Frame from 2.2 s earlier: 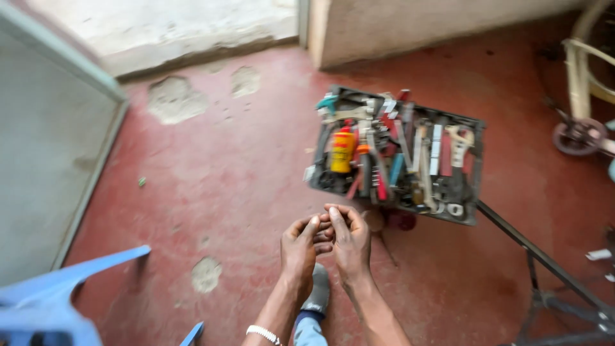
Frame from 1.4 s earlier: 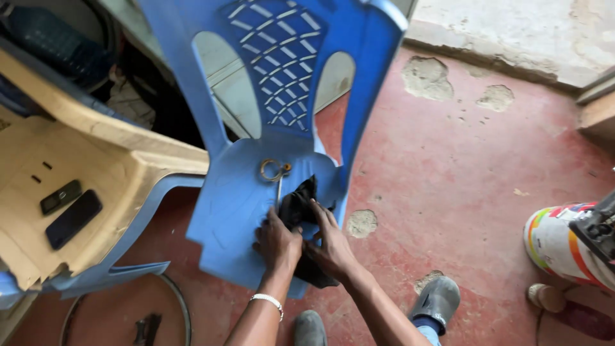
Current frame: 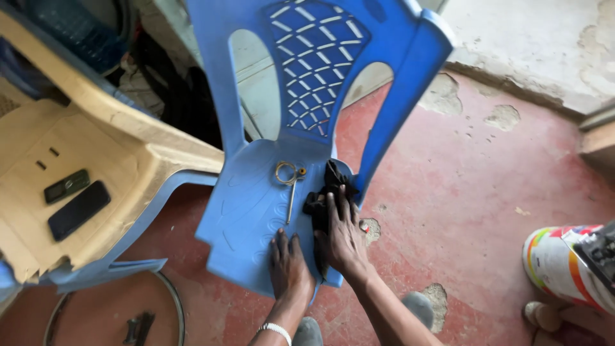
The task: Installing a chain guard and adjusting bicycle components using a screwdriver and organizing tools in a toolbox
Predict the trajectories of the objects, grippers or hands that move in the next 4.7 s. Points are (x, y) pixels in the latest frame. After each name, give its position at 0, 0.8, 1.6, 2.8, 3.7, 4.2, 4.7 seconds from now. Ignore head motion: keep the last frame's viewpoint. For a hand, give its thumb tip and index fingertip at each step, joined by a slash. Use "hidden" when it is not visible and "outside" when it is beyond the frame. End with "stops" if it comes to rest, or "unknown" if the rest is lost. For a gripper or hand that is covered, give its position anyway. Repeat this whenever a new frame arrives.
black cloth: (327, 204) (388, 202) hidden hidden hidden hidden hidden
left hand: (300, 268)/(295, 236) outside outside outside outside outside outside
right hand: (317, 233)/(331, 194) outside outside outside outside outside outside

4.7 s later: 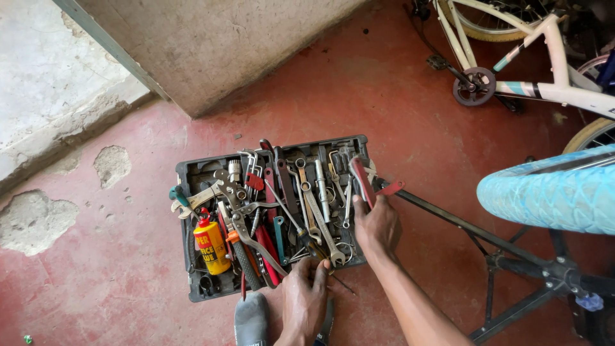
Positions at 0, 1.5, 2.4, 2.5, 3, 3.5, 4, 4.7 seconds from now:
red-handled cone wrench: (366, 188) (315, 219) (315, 219) (315, 219) (315, 219) (315, 219) (332, 212) (331, 194)
large adjustable wrench: hidden (340, 208) (343, 203) (345, 201) (345, 204) (344, 207) (343, 193) (343, 193)
brown-handled cone wrench: (286, 185) (286, 185) (286, 185) (286, 185) (286, 185) (286, 185) (286, 185) (296, 196)
left hand: (325, 260)/(327, 272) (314, 241)/(301, 221) (316, 245)/(306, 217) (318, 244)/(307, 216) (314, 241)/(307, 217) (312, 241)/(306, 216) (315, 242)/(328, 221) (308, 243)/(289, 211)
right hand: (357, 195)/(366, 209) (337, 223)/(343, 214) (335, 210)/(341, 220) (331, 205)/(341, 219) (332, 212)/(346, 216) (342, 209)/(346, 205) (324, 235)/(338, 200) (326, 223)/(325, 216)

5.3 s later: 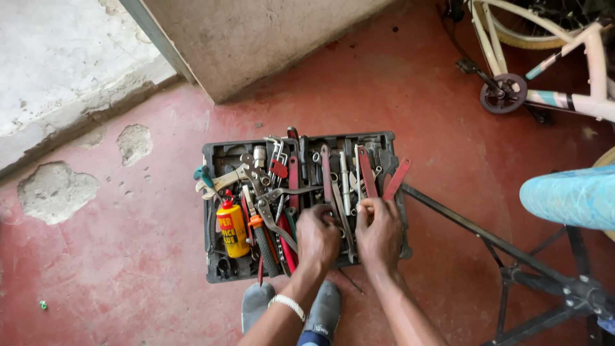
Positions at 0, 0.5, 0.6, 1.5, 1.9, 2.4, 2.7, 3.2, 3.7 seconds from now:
metal slip-joint pliers: (264, 205) (264, 205) (266, 201) (332, 178) (313, 166) stops
orange-handled pliers: (257, 226) (257, 226) (257, 226) (257, 226) (260, 220) (287, 213) (336, 202) (369, 196) (373, 198)
black-handled pedal wrench: (258, 186) (258, 186) (258, 186) (258, 186) (258, 186) (276, 185) (307, 177) (340, 175) (340, 175)
red folding multi-tool: hidden hidden hidden (281, 231) (281, 231) (268, 218) (304, 209) (334, 206) (334, 206)
left hand: (329, 221)/(336, 212) (269, 222)/(263, 212) (255, 215)/(248, 210) (289, 244)/(251, 227) (285, 250)/(256, 231) (302, 261)/(289, 240) (331, 264)/(334, 238) (329, 247)/(332, 230) (284, 245)/(273, 241)
right hand: (361, 208)/(362, 205) (295, 257)/(297, 245) (285, 247)/(293, 257) (365, 204)/(370, 186) (288, 216)/(302, 210) (282, 224)/(288, 220) (328, 214)/(330, 224) (361, 204)/(370, 225) (294, 241)/(293, 246)

